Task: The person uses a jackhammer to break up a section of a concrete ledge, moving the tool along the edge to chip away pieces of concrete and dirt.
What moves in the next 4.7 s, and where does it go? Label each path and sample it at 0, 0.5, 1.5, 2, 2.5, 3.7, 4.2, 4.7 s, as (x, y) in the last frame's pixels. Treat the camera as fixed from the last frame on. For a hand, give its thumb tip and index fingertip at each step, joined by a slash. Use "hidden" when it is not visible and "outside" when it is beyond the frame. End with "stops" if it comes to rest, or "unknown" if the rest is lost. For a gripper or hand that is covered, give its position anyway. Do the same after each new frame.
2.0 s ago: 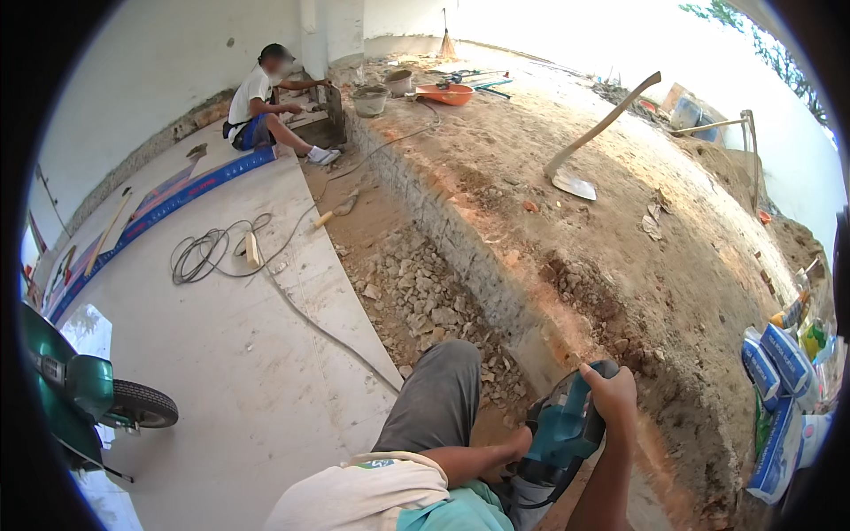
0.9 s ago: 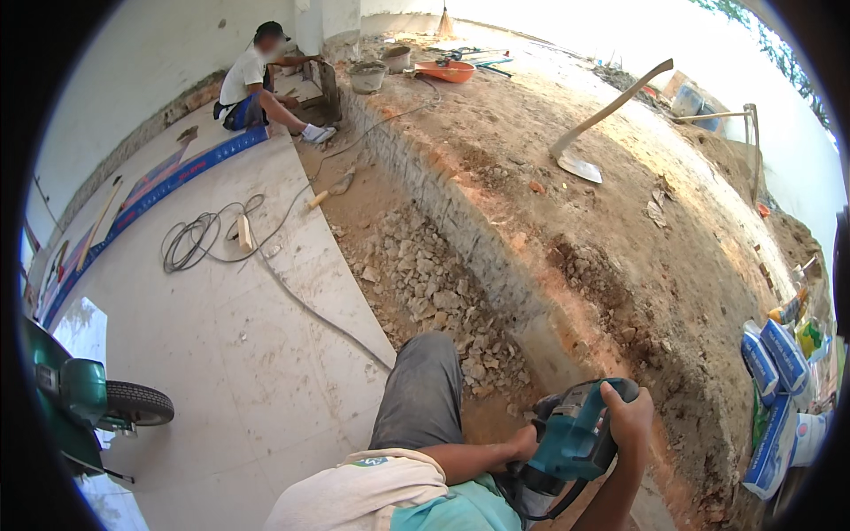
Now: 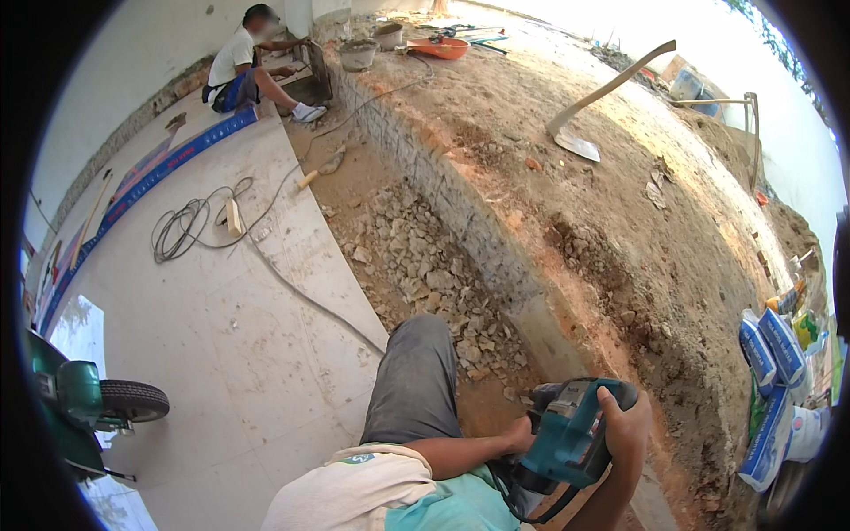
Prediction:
teal Makita jackhammer: (566, 433) (561, 444) (657, 400) (656, 397) (657, 405) (652, 328) stops
left hand: (551, 435)/(533, 423) (540, 437)/(537, 440) (621, 383)/(615, 394) (611, 380)/(607, 389) (613, 376)/(611, 381) (628, 336)/(621, 337) stops
right hand: (605, 389)/(616, 394) (606, 401)/(607, 411) (721, 370)/(716, 377) (721, 353)/(716, 365) (720, 386)/(716, 391) (674, 246)/(689, 285) (679, 248)/(692, 283) (669, 254)/(683, 291)

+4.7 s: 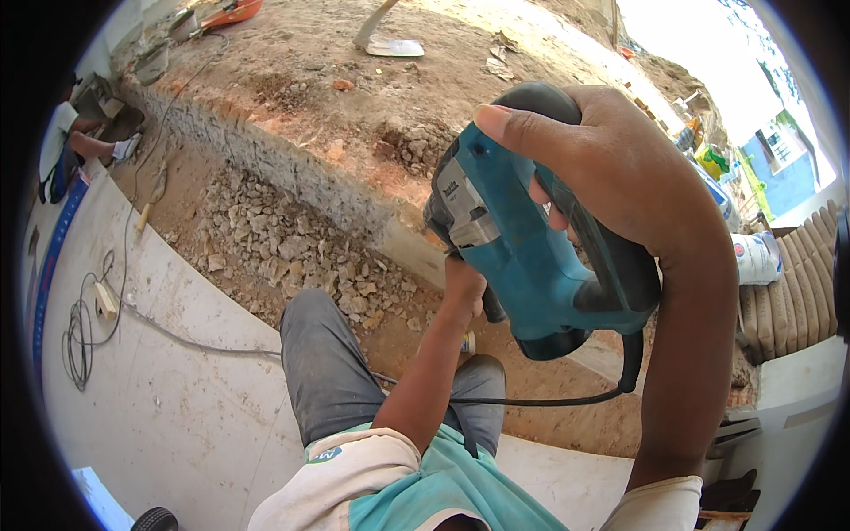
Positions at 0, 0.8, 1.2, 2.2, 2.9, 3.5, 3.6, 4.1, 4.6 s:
teal Makita jackhammer: (515, 226) (507, 238) (503, 253) (484, 262) (485, 256) (478, 259) (481, 257) (482, 249) (473, 252)
left hand: (499, 235)/(498, 227) (496, 245)/(491, 232) (489, 250)/(486, 237) (484, 259)/(482, 246) (482, 252)/(483, 242) (474, 254)/(482, 245) (475, 253)/(482, 243) (479, 244)/(479, 231) (476, 251)/(474, 238)
right hand: (491, 128)/(539, 171) (487, 157)/(525, 171) (491, 181)/(525, 187) (446, 204)/(491, 196) (449, 194)/(491, 185) (449, 201)/(488, 190) (454, 197)/(489, 188) (452, 184)/(494, 179) (437, 196)/(480, 191)

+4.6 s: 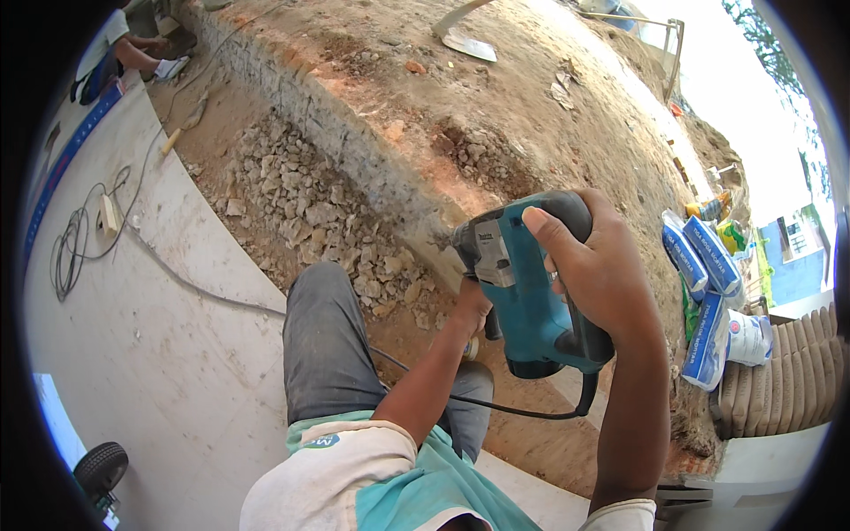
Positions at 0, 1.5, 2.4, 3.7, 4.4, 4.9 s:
teal Makita jackhammer: (521, 272) (531, 279) (478, 336) (462, 363) (495, 341) (489, 342)
left hand: (515, 269)/(513, 256) (509, 269)/(509, 264) (443, 321)/(439, 323) (451, 332)/(448, 318) (465, 310)/(461, 311) (460, 308)/(455, 306)
right hand: (532, 216)/(556, 220) (559, 223)/(576, 225) (512, 308)/(514, 322) (444, 446)/(475, 427) (550, 340)/(540, 353) (533, 345)/(529, 357)

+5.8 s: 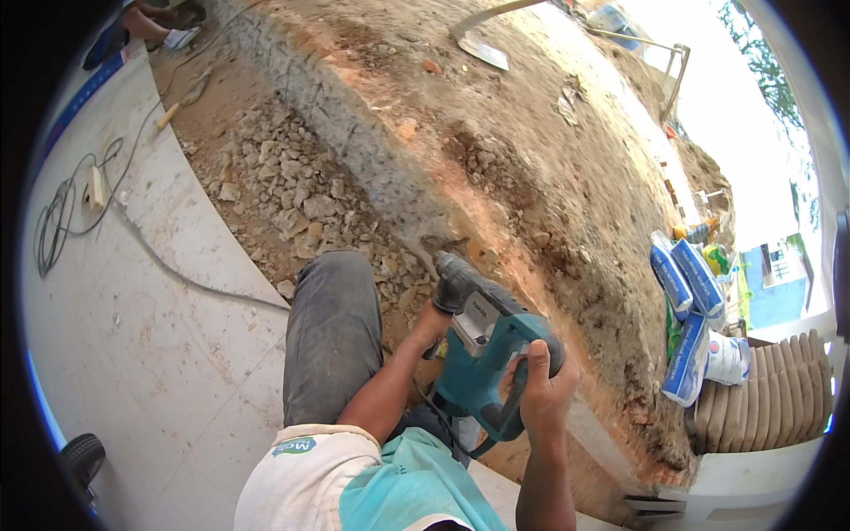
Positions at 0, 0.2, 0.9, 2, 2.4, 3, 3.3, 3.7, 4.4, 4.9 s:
teal Makita jackhammer: (486, 342) (491, 336) (501, 319) (478, 329) (455, 328) (523, 381) (545, 387) (562, 336) (578, 269) (578, 249)
left hand: (451, 312)/(451, 310) (452, 313)/(450, 310) (463, 309)/(460, 310) (445, 311)/(434, 312) (418, 306)/(413, 307) (484, 336)/(472, 337) (511, 334)/(502, 330) (514, 299)/(515, 294) (548, 256)/(545, 248) (549, 249)/(545, 243)
right hand: (537, 338)/(530, 351) (546, 323)/(539, 339) (559, 288)/(545, 305) (534, 305)/(526, 321) (506, 311)/(500, 325) (597, 434)/(583, 412) (621, 463)/(608, 434) (658, 349)/(638, 347) (645, 192)/(639, 224) (629, 154)/(641, 204)

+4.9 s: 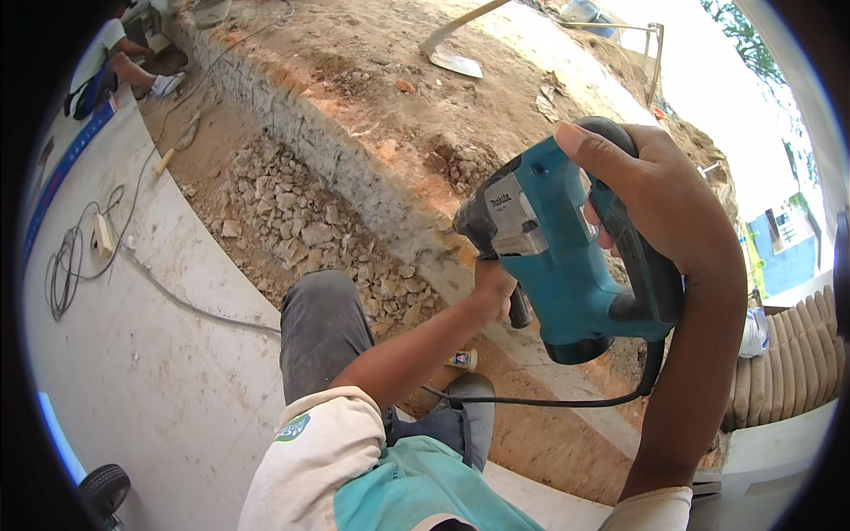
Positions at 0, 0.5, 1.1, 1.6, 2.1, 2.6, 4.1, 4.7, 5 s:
teal Makita jackhammer: (551, 239) (553, 240) (538, 282) (522, 318) (508, 298) (498, 255) (436, 315) (425, 342) (411, 342)
left hand: (532, 244)/(529, 239) (531, 245)/(528, 243) (519, 268)/(520, 262) (507, 283)/(509, 276) (497, 271)/(497, 262) (499, 246)/(500, 238) (415, 289)/(416, 292) (408, 310)/(401, 311) (407, 318)/(403, 317)
right hand: (557, 135)/(590, 182) (565, 142)/(592, 186) (578, 225)/(577, 238) (549, 305)/(564, 293) (518, 260)/(538, 260) (483, 177)/(514, 189) (435, 287)/(451, 298) (446, 332)/(451, 343) (407, 350)/(427, 352)

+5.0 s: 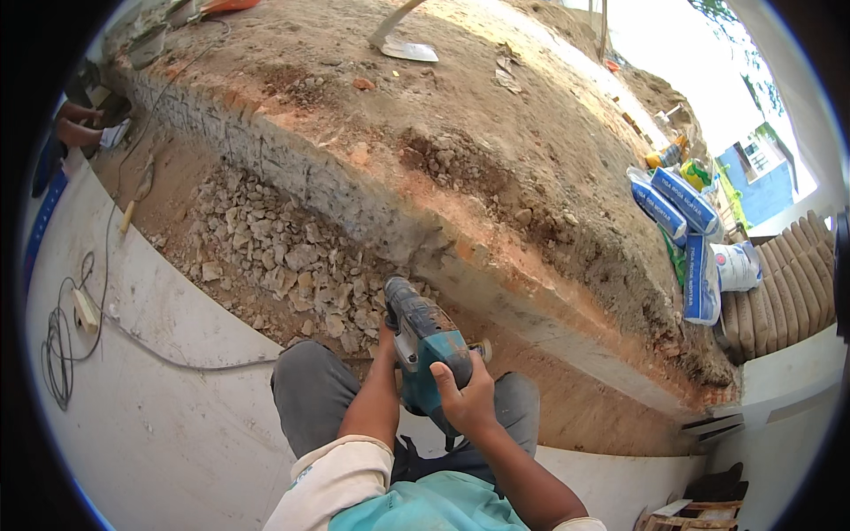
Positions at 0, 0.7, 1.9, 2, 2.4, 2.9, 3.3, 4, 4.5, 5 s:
teal Makita jackhammer: (425, 348) (466, 386) (466, 386) (468, 385) (447, 374) (466, 391) (478, 400) (460, 390) (448, 372) (468, 398)
left hand: (411, 321)/(405, 320) (417, 360)/(406, 353) (419, 356)/(412, 349) (419, 355)/(412, 347) (408, 346)/(392, 336) (420, 359)/(409, 351) (432, 362)/(424, 353) (421, 355)/(411, 346) (406, 341)/(394, 332) (426, 359)/(418, 349)
right hand: (433, 365)/(450, 360) (533, 393)/(507, 404) (530, 398)/(509, 407) (530, 398)/(510, 406) (508, 380)/(494, 386) (530, 401)/(508, 408) (541, 413)/(518, 418) (523, 409)/(507, 411) (512, 385)/(497, 386) (531, 411)/(512, 413)

